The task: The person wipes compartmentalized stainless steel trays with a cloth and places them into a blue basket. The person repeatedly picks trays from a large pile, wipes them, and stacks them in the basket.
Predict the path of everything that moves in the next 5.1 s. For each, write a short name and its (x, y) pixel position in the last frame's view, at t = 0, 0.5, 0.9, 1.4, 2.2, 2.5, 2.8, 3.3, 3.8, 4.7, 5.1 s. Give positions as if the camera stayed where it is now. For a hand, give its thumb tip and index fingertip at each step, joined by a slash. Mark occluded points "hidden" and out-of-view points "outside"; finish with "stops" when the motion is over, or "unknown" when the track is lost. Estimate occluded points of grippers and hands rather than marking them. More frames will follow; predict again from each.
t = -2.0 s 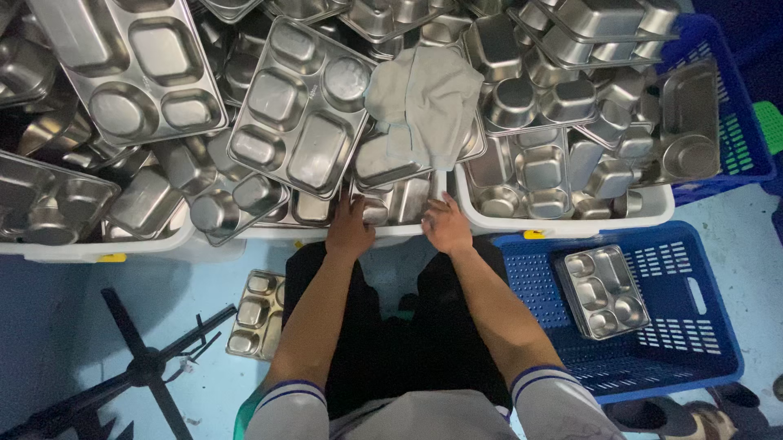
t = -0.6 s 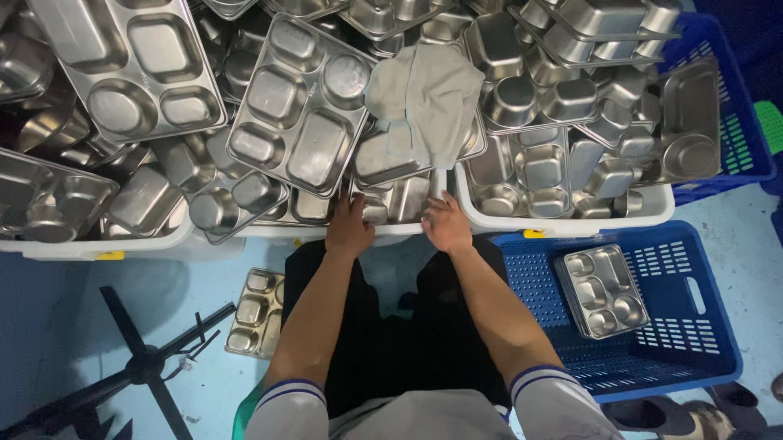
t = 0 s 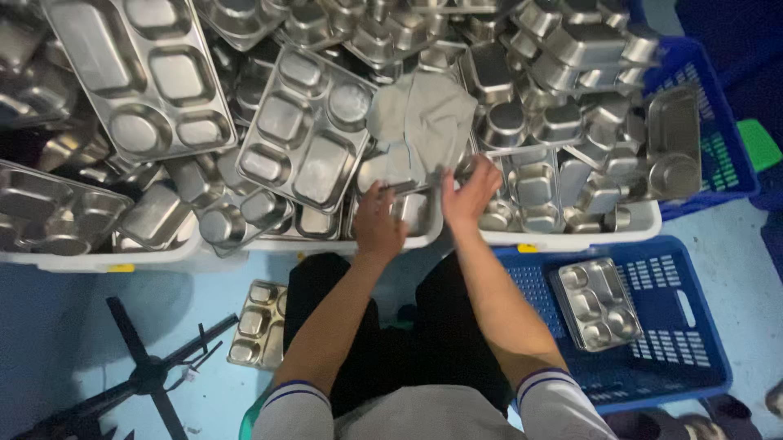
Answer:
grey wiping cloth: (423, 122) (439, 122) (435, 73) (411, 109) (351, 89) (340, 96) (335, 89) (336, 78) (347, 55) (363, 29) (438, 81)
steel compartment tray: (308, 127) (308, 127) (308, 127) (308, 127) (289, 116) (297, 121) (295, 118) (298, 98) (301, 75) (326, 58) (346, 68)
left hand: (400, 223)/(388, 190) (439, 171)/(424, 129) (424, 74)/(370, 20) (411, 98)/(416, 78) (321, 115)/(278, 99) (306, 114)/(264, 104) (306, 112)/(268, 101) (293, 97)/(251, 89) (266, 85)/(243, 87) (335, 93)/(347, 43) (341, 126)/(343, 92)
right hand: (447, 175)/(472, 159) (467, 111)/(473, 111) (469, 57)/(479, 51) (433, 98)/(443, 82) (332, 120)/(339, 66) (337, 124)/(357, 55) (336, 119)/(353, 55) (338, 106)/(354, 44) (346, 91)/(358, 19) (376, 78)/(354, 15) (433, 80)/(422, 70)

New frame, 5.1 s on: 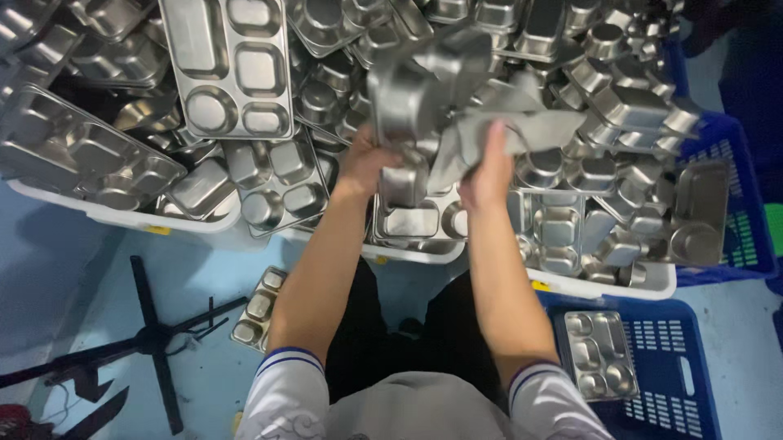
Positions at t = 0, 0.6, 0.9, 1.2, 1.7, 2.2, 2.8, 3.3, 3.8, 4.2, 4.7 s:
grey wiping cloth: (499, 132) (491, 108) (444, 163) (531, 121) (506, 133) (501, 185) (568, 177) (556, 145) (498, 191) (515, 174) (455, 210)
steel compartment tray: (422, 110) (425, 136) (381, 111) (417, 141) (444, 176) (416, 145) (461, 139) (437, 145) (437, 159) (430, 158) (427, 157)
left hand: (397, 159)/(404, 127) (384, 215)/(397, 166) (340, 184)/(344, 147) (369, 220)/(378, 174) (405, 238)/(418, 198) (359, 203)/(368, 162) (376, 165)/(358, 113) (348, 170)/(365, 147) (364, 196)/(377, 177) (358, 206)/(371, 180) (350, 192)/(363, 176)
right hand: (494, 130)/(480, 117) (480, 101)/(456, 102) (433, 175)/(435, 159) (534, 114)/(508, 117) (519, 120)/(529, 122) (523, 183)/(508, 184) (560, 176)/(562, 153) (517, 173)/(566, 144) (460, 189)/(457, 179) (462, 185)/(462, 172) (462, 203)/(464, 192)

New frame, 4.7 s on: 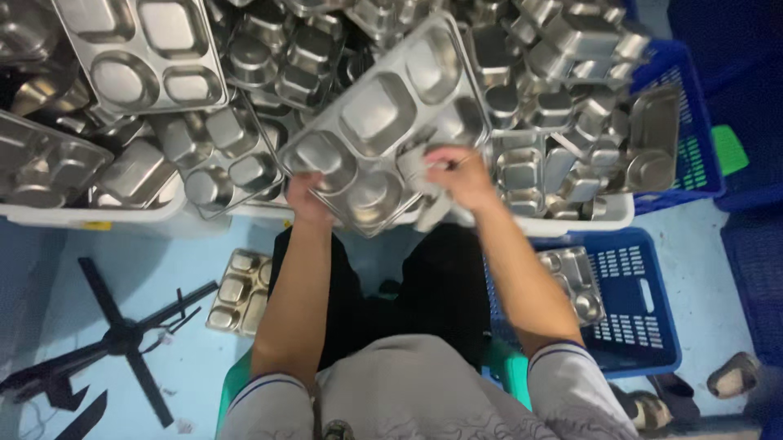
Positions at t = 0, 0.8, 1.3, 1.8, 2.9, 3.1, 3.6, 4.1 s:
grey wiping cloth: (423, 181) (523, 126) (570, 133) (471, 160) (418, 191) (425, 191) (518, 303) (603, 403)
steel compartment tray: (385, 128) (366, 119) (368, 123) (389, 124) (372, 122) (378, 116) (506, 150) (602, 299)
left hand: (312, 174)/(323, 156) (282, 179)/(296, 152) (278, 181)/(293, 150) (319, 197)/(324, 163) (296, 182)/(299, 155) (291, 173)/(301, 149) (431, 163)/(454, 147) (547, 251)/(550, 267)
right hand: (430, 173)/(431, 161) (548, 115)/(569, 93) (596, 126)/(614, 103) (428, 148)/(425, 138) (418, 166)/(418, 155) (441, 173)/(444, 158) (546, 224)/(537, 216) (636, 363)/(646, 353)

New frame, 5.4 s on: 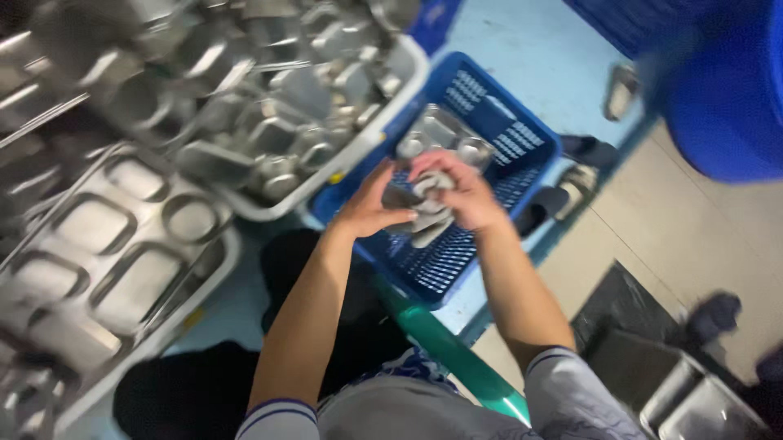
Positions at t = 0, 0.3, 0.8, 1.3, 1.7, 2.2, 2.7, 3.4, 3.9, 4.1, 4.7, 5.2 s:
grey wiping cloth: (428, 205) (315, 155) (165, 239) (152, 250) (169, 250) (201, 250) (212, 243) (235, 200) (158, 227) (150, 225) (90, 208) (115, 192)
steel compartment tray: (113, 242) (113, 242) (113, 242) (113, 242) (113, 242) (113, 242) (113, 242) (113, 242) (142, 227) (108, 242) (32, 227) (37, 235)
left hand: (409, 211)/(400, 169) (300, 197)/(292, 184) (122, 262)/(103, 226) (112, 290)/(102, 251) (130, 266)/(126, 241) (164, 264)/(139, 255) (166, 254)/(132, 248) (145, 246)/(98, 263) (85, 286)/(115, 275) (59, 310)/(87, 293) (27, 330)/(40, 301) (37, 347)/(42, 315)
right hand: (432, 197)/(422, 169) (308, 155)/(281, 89) (209, 208)/(205, 195) (196, 207)/(201, 191) (198, 214)/(203, 208) (212, 198)/(209, 178) (223, 200)/(211, 171) (251, 177)/(234, 176) (164, 267)/(144, 259) (162, 265)/(137, 246) (82, 266)/(83, 240) (122, 238)/(108, 202)

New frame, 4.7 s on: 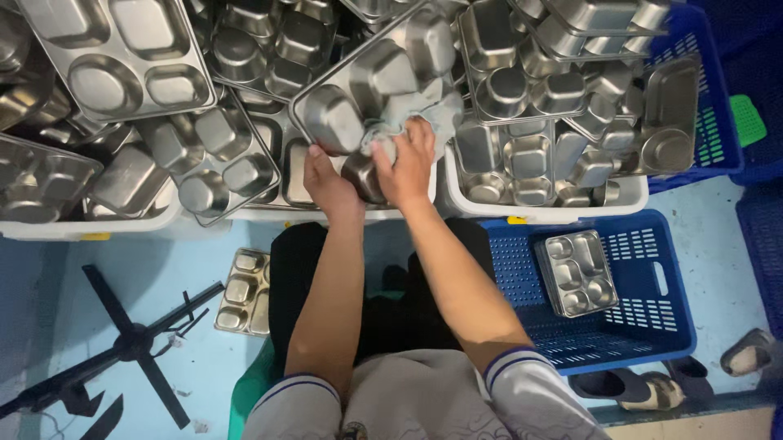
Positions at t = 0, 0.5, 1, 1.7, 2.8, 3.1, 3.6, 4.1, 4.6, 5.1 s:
grey wiping cloth: (418, 120) (429, 122) (495, 89) (433, 163) (443, 154) (504, 122) (537, 134) (536, 114) (533, 219) (548, 339)
steel compartment tray: (379, 100) (370, 105) (382, 125) (352, 103) (390, 130) (407, 157) (411, 143) (424, 182) (457, 180) (556, 270)
left hand: (314, 151)/(327, 140) (302, 164)/(313, 147) (300, 174)/(313, 155) (322, 181)/(338, 161) (294, 188)/(320, 187) (300, 199)/(321, 207) (308, 154)/(288, 117) (359, 155)/(373, 136) (412, 126)/(412, 115) (527, 256)/(537, 239)
right hand: (375, 145)/(389, 131) (398, 148)/(416, 123) (486, 78)/(483, 92) (434, 168)/(429, 151) (439, 170)/(451, 144) (527, 109)/(512, 96) (515, 147)/(526, 128) (504, 119)/(527, 98) (518, 218)/(518, 200) (600, 340)/(596, 329)

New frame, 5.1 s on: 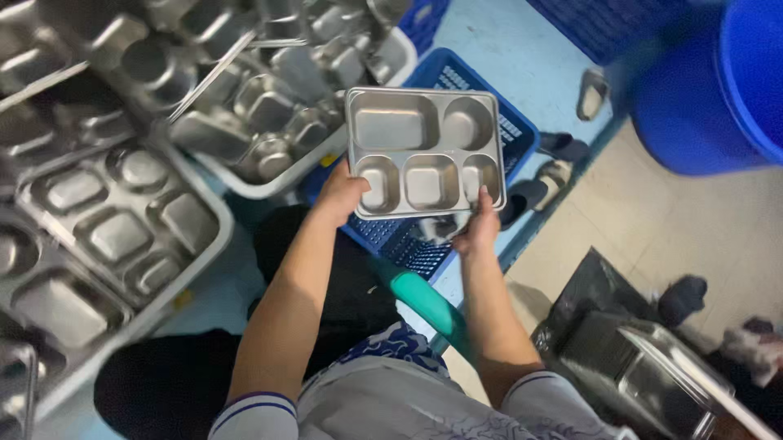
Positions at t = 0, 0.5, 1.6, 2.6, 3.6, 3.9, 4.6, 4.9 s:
grey wiping cloth: (443, 227) (474, 239) (184, 197) outside outside (70, 111) (221, 101) (249, 201)
steel compartment tray: (426, 152) (448, 182) (453, 139) stops
steel compartment tray: outside outside outside outside outside outside (79, 279) (88, 269)
left hand: (368, 185)/(367, 161) (414, 180)/(411, 165) (206, 210)/(179, 212) outside outside outside (52, 299)/(60, 262) (84, 303)/(62, 271)
right hand: (475, 194)/(469, 186) (499, 220)/(502, 215) (253, 178)/(252, 179) outside outside (92, 113)/(80, 119) (240, 136)/(216, 94) (236, 255)/(194, 248)

